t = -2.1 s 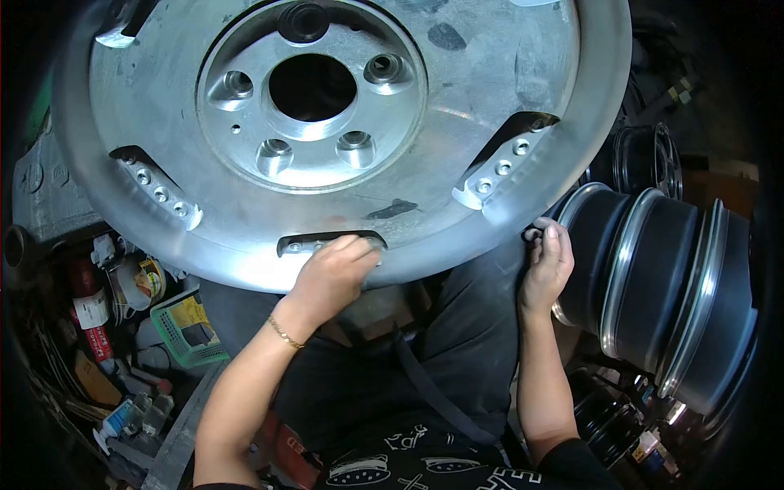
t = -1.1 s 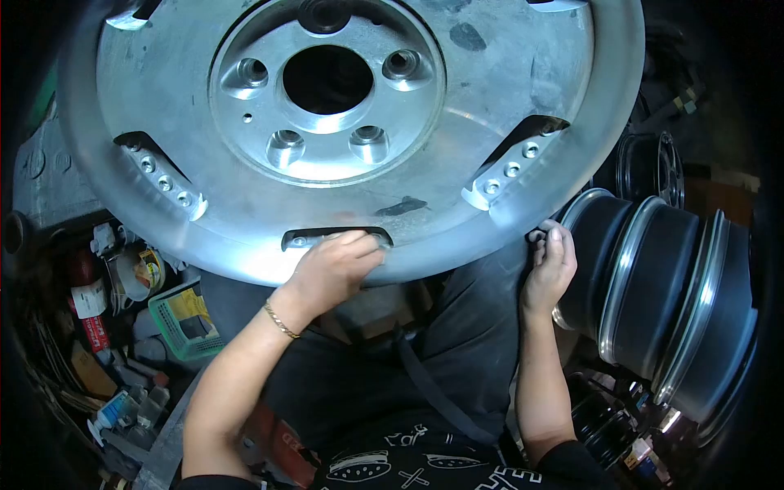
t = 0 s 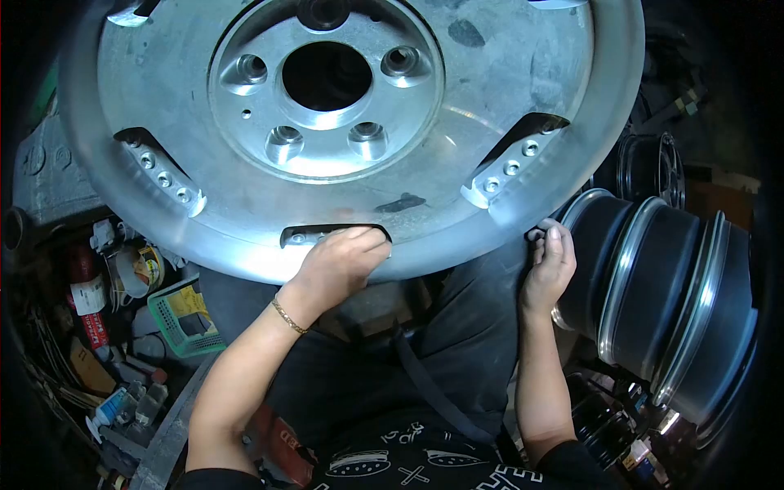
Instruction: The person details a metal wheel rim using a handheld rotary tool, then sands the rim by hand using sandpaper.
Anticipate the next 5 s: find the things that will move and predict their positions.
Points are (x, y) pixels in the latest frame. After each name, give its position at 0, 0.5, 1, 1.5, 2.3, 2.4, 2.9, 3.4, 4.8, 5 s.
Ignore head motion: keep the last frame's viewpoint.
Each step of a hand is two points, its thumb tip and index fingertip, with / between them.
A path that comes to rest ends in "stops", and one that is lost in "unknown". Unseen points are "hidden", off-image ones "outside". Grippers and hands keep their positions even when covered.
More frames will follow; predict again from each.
small folded gray sandpaper: (385, 254) (386, 251) (375, 249) (376, 247) (381, 248) (381, 248) (376, 248) (371, 249) (368, 247) (376, 248)

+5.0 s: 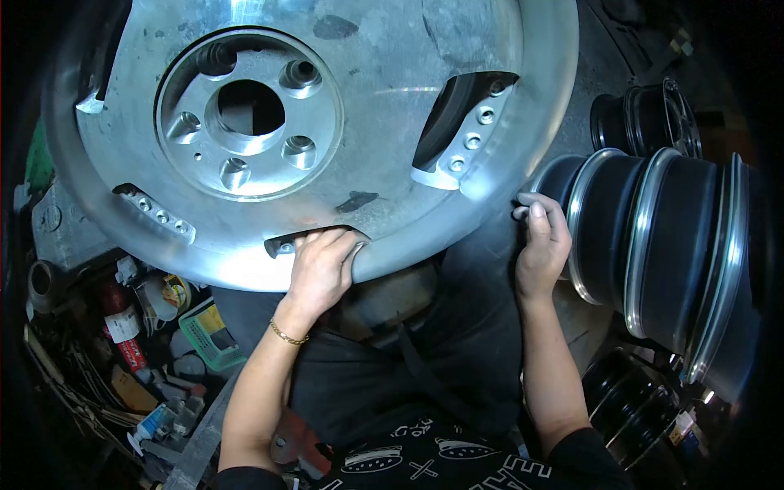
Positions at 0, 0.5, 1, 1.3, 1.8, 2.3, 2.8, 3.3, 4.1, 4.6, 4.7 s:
small folded gray sandpaper: (356, 246) (361, 246) (340, 251) (341, 254) (326, 257) (336, 255) (360, 249) (318, 263) (365, 249) (331, 256) (325, 256)
left hand: (351, 250)/(357, 242) (354, 249)/(358, 242) (336, 256)/(341, 248) (334, 259)/(340, 250) (330, 273)/(332, 255) (340, 272)/(346, 251) (351, 274)/(360, 252) (324, 281)/(327, 263) (357, 266)/(360, 248) (327, 275)/(334, 258) (327, 275)/(332, 258)

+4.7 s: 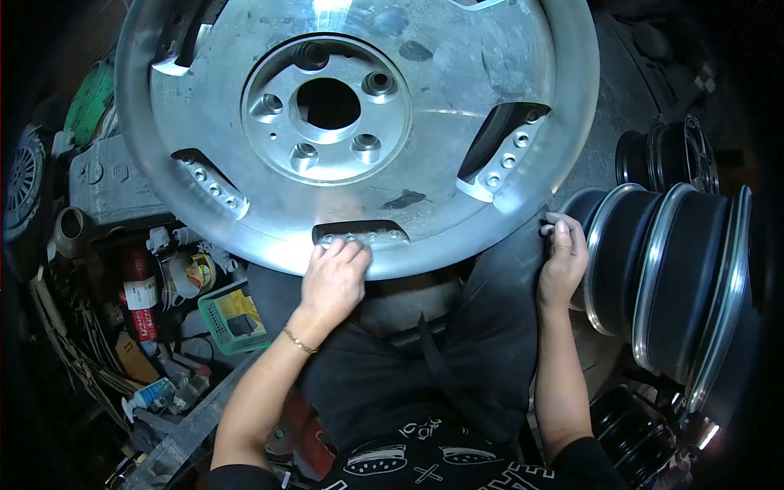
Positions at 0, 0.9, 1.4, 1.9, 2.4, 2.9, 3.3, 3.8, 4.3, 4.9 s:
small folded gray sandpaper: (365, 250) (378, 248) (395, 245) (341, 247) (368, 305) (346, 262) (342, 254) (348, 253) (326, 253) (335, 254)
left hand: (365, 267)/(372, 253) (376, 266)/(382, 254) (383, 267)/(390, 253) (341, 268)/(350, 253) (381, 334)/(367, 298) (209, 282)/(208, 263) (210, 217)/(213, 206) (212, 217)/(226, 197) stops
right hand: (557, 222)/(545, 216) (560, 223)/(546, 217) (555, 223)/(542, 216) (557, 226)/(545, 220) (363, 334)/(370, 300) (353, 264)/(351, 253) (353, 262)/(340, 249) (366, 269)/(342, 248) (351, 265)/(326, 247) (357, 262)/(332, 245)

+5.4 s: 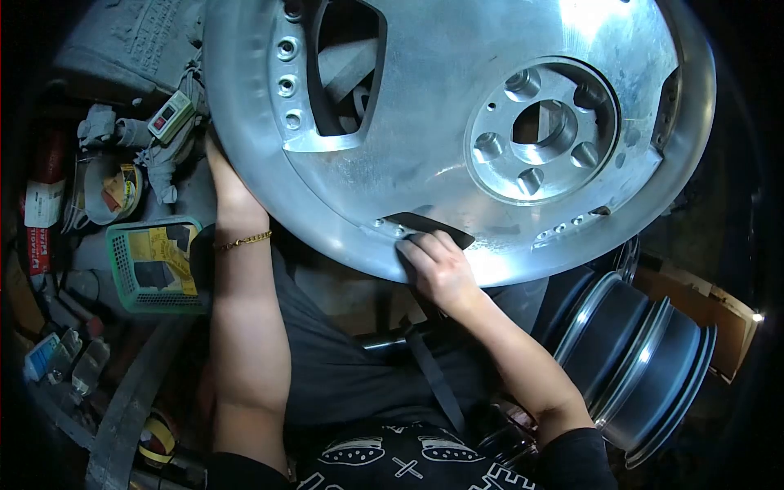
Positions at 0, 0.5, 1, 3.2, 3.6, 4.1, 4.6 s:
small folded gray sandpaper: (402, 251) (368, 238) (398, 250) (384, 246) (402, 252) (370, 243) (393, 251)
right hand: (409, 264)/(396, 240) (393, 258)/(381, 232) (407, 261)/(392, 237) (401, 262)/(386, 237) (417, 266)/(403, 241) (391, 261)/(375, 236) (406, 263)/(390, 239)

